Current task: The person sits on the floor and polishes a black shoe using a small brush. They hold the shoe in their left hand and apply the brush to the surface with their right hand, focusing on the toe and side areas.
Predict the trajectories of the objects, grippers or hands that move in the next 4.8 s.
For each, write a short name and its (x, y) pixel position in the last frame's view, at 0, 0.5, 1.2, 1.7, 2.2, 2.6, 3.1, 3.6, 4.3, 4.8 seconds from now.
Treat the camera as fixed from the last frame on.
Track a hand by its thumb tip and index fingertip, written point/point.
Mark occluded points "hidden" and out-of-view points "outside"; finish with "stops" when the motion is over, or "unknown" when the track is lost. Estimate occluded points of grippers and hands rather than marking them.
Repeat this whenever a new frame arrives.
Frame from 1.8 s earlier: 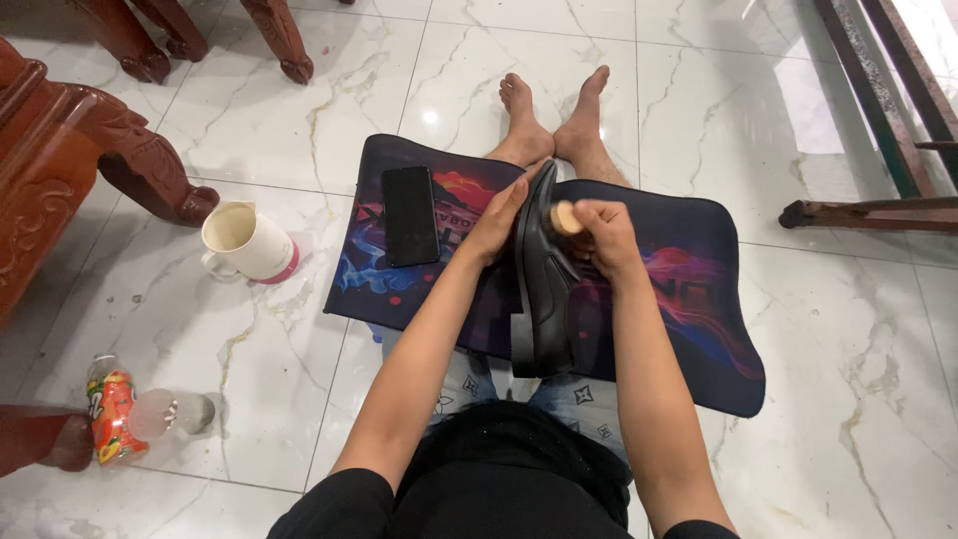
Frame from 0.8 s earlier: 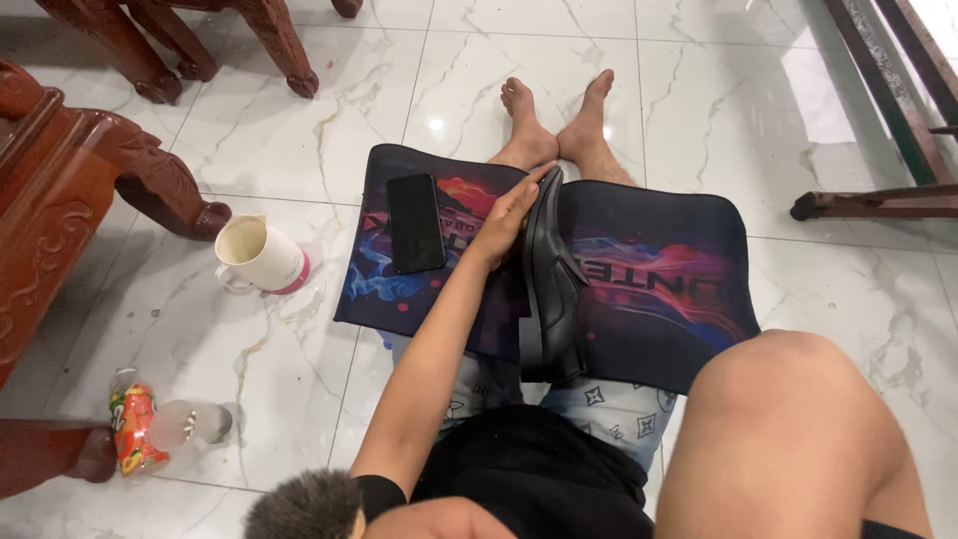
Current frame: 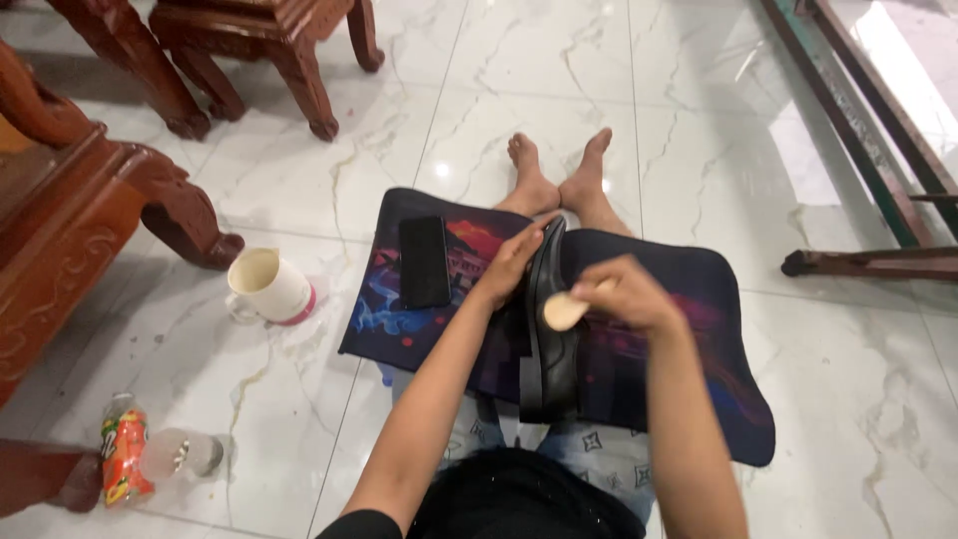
black leather shoe: (551, 326) (547, 326) (517, 306) (510, 304) stops
small wooden shoe brush: (569, 307) (578, 259) (564, 288) (577, 290) (560, 303) (564, 307) (565, 294) (548, 309) (547, 309) (542, 300)
left hand: (541, 229)/(556, 212) (548, 238)/(565, 220) (486, 240)/(528, 229) (468, 236)/(525, 230) (474, 239)/(527, 233) (472, 241)/(528, 236) (477, 240)/(533, 234) (487, 244)/(529, 229) (484, 243)/(521, 231) (484, 244)/(518, 233)
right hand: (575, 291)/(594, 305) (591, 248)/(601, 271) (575, 279)/(595, 309) (585, 279)/(594, 320) (570, 289)/(587, 322) (572, 296)/(592, 337) (581, 295)/(591, 339) (561, 315)/(589, 364) (561, 314)/(573, 364) (548, 311)/(559, 358)

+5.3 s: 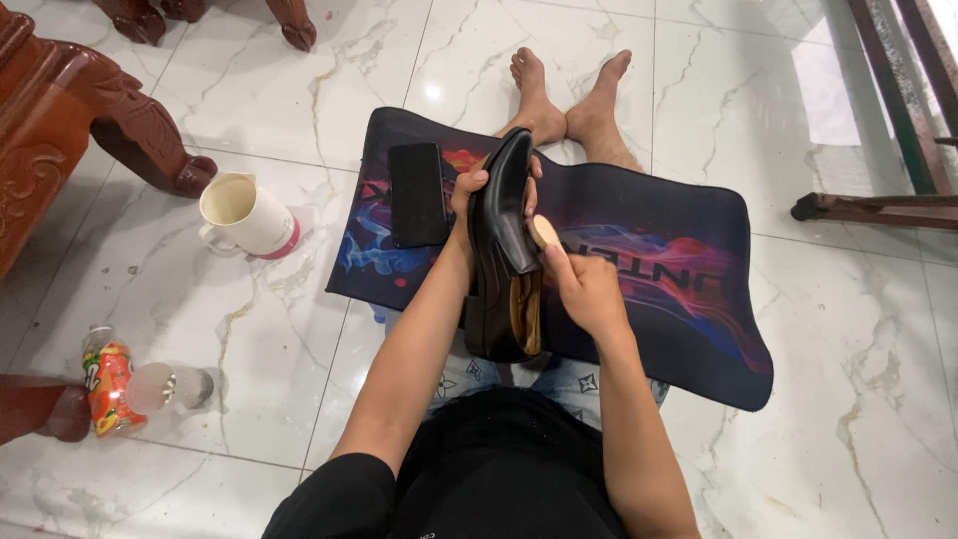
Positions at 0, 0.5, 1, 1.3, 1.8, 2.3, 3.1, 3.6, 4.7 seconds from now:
black leather shoe: (503, 247) (497, 251) (495, 247) (500, 256) (521, 257) (553, 255) stops
small wooden shoe brush: (546, 237) (535, 230) (540, 246) (542, 188) (572, 168) (571, 204) (586, 198) (570, 199) (658, 207)
left hand: (479, 177)/(525, 160) (465, 175)/(531, 164) (456, 170)/(537, 151) (499, 162)/(538, 153) (524, 158)/(533, 160) (534, 158)/(526, 150) (551, 187)/(549, 161) stops
right hand: (552, 251)/(563, 296) (541, 244)/(558, 295) (560, 252)/(569, 307) (545, 204)/(561, 243) (561, 186)/(566, 219) (587, 177)/(586, 215) (600, 178)/(594, 202) (581, 199)/(580, 211) (644, 230)/(658, 220)

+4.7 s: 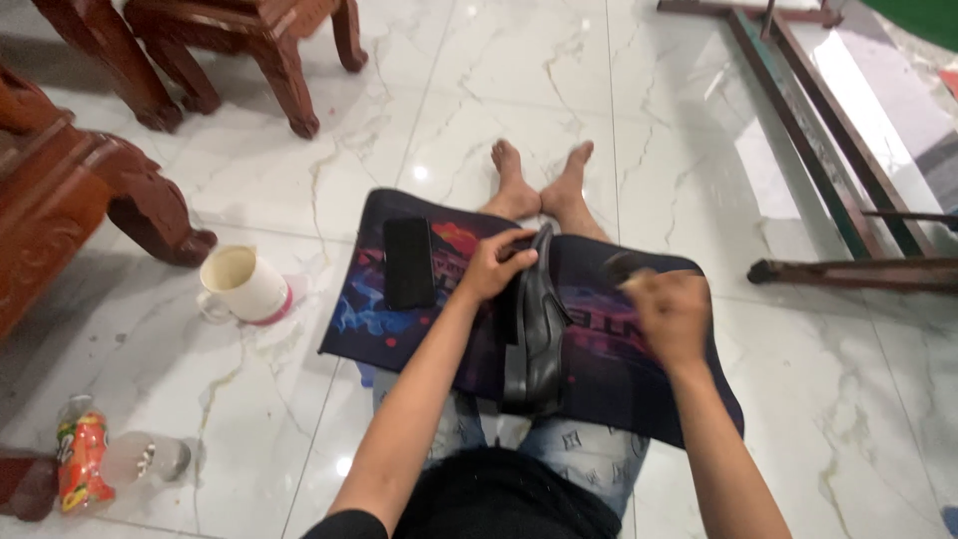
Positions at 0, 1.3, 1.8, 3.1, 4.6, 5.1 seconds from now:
small wooden shoe brush: (632, 275) (619, 298) (622, 310) (657, 294) (617, 305) (627, 287)
right hand: (621, 296)/(633, 287) (620, 307)/(634, 303) (630, 317)/(642, 312) (639, 310)/(650, 309) (625, 318)/(638, 313) (619, 311)/(633, 303)

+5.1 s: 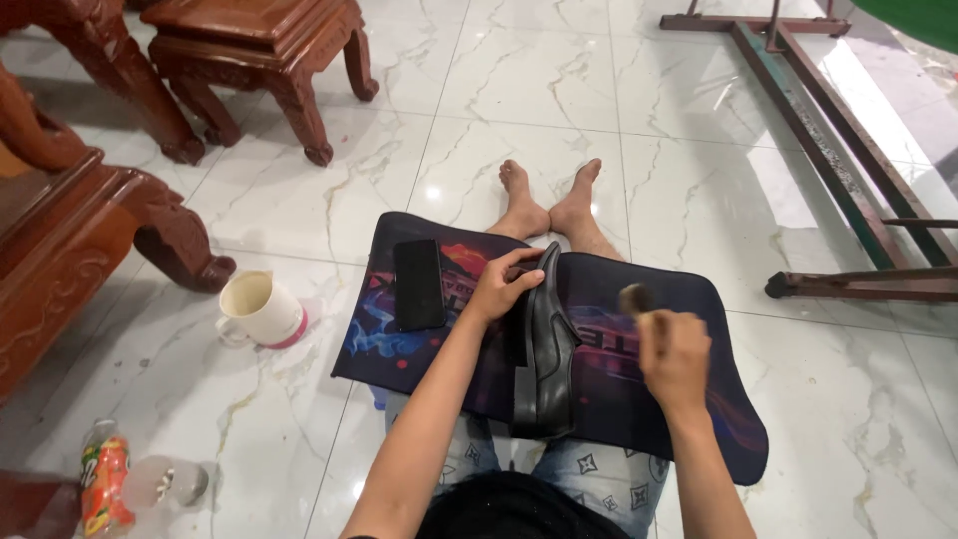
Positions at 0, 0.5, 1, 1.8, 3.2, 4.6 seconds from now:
black leather shoe: (545, 344) (553, 347) (544, 346) (529, 347) (516, 346) (518, 351)
small wooden shoe brush: (639, 305) (568, 264) (557, 278) (559, 290) (547, 300) (555, 291)
left hand: (546, 275)/(545, 250) (543, 276)/(541, 253) (539, 272)/(540, 252) (525, 269)/(535, 255) (515, 265)/(534, 253) (517, 267)/(537, 258)
right hand: (632, 330)/(646, 322) (566, 282)/(569, 259) (567, 301)/(569, 274) (568, 311)/(564, 289) (559, 316)/(552, 296) (567, 310)/(556, 295)

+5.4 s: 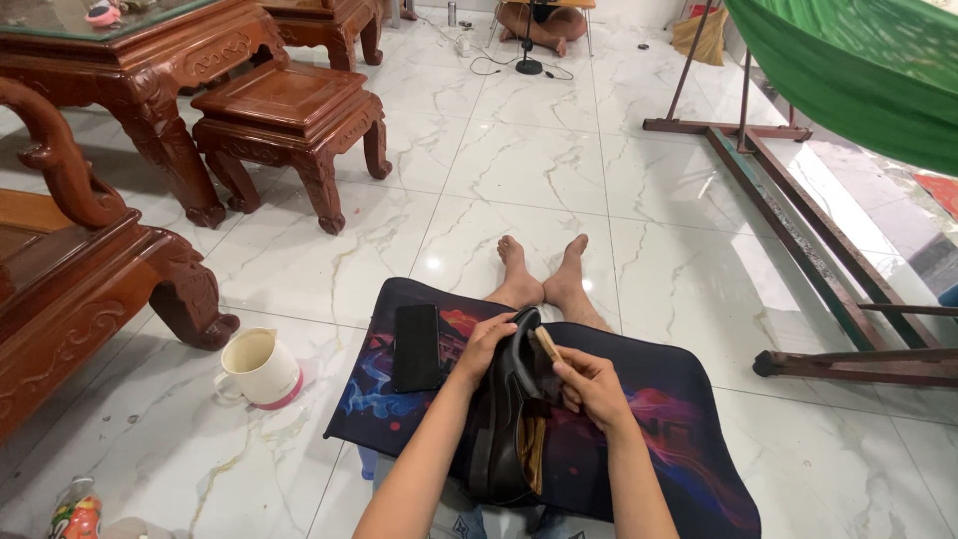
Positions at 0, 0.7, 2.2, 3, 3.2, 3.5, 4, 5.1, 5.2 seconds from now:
small wooden shoe brush: (546, 346) (540, 361) (596, 328) (565, 342) (546, 351) (551, 348) (547, 353) (553, 340) (551, 337)
right hand: (556, 372)/(549, 351) (550, 375)/(545, 355) (596, 348)/(592, 335) (569, 364)/(564, 346) (558, 371)/(552, 353) (561, 367)/(557, 350) (559, 373)/(554, 356) (564, 358)/(563, 345) (563, 351)/(562, 339)

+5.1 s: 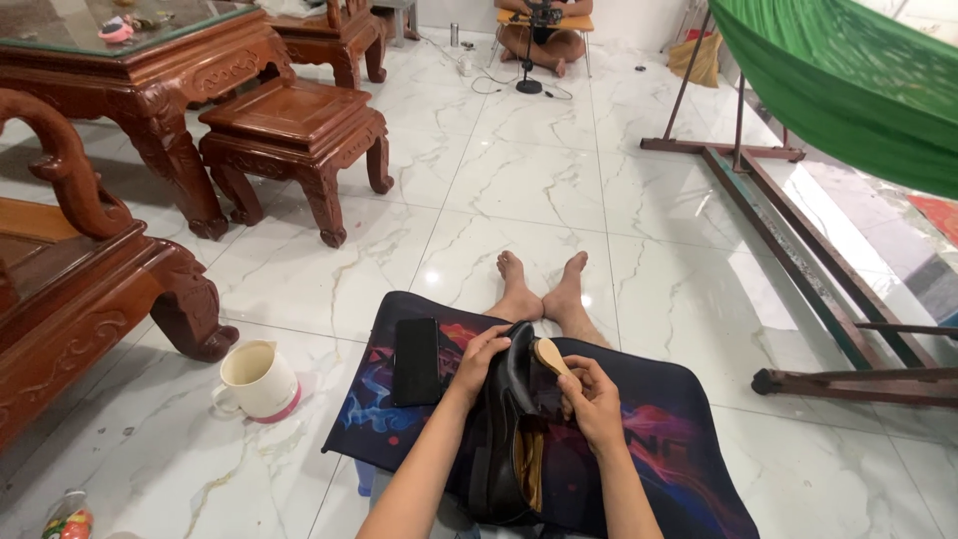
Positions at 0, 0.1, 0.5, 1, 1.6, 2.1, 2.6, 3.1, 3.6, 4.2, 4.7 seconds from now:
black leather shoe: (509, 424) (512, 431) (512, 431) (523, 433) (540, 439) (531, 421) (530, 419) (531, 419) (528, 420) (527, 420) (507, 424)
small wooden shoe brush: (552, 359) (550, 356) (550, 347) (555, 346) (570, 341) (562, 346) (558, 355) (559, 351) (562, 348) (562, 350) (555, 361)
left hand: (509, 342)/(519, 332) (511, 346)/(521, 336) (516, 349)/(524, 333) (517, 354)/(527, 331) (548, 378)/(550, 341) (546, 359)/(547, 323) (542, 356)/(542, 322) (545, 358)/(544, 325) (540, 358)/(541, 323) (535, 362)/(541, 326) (508, 363)/(534, 325)
right hand: (564, 378)/(562, 364) (563, 370)/(562, 359) (560, 364)/(558, 354) (563, 366)/(561, 353) (576, 360)/(570, 350) (572, 365)/(565, 351) (573, 370)/(563, 356) (571, 364)/(558, 357) (573, 361)/(559, 354) (572, 362)/(561, 348) (561, 372)/(555, 354)

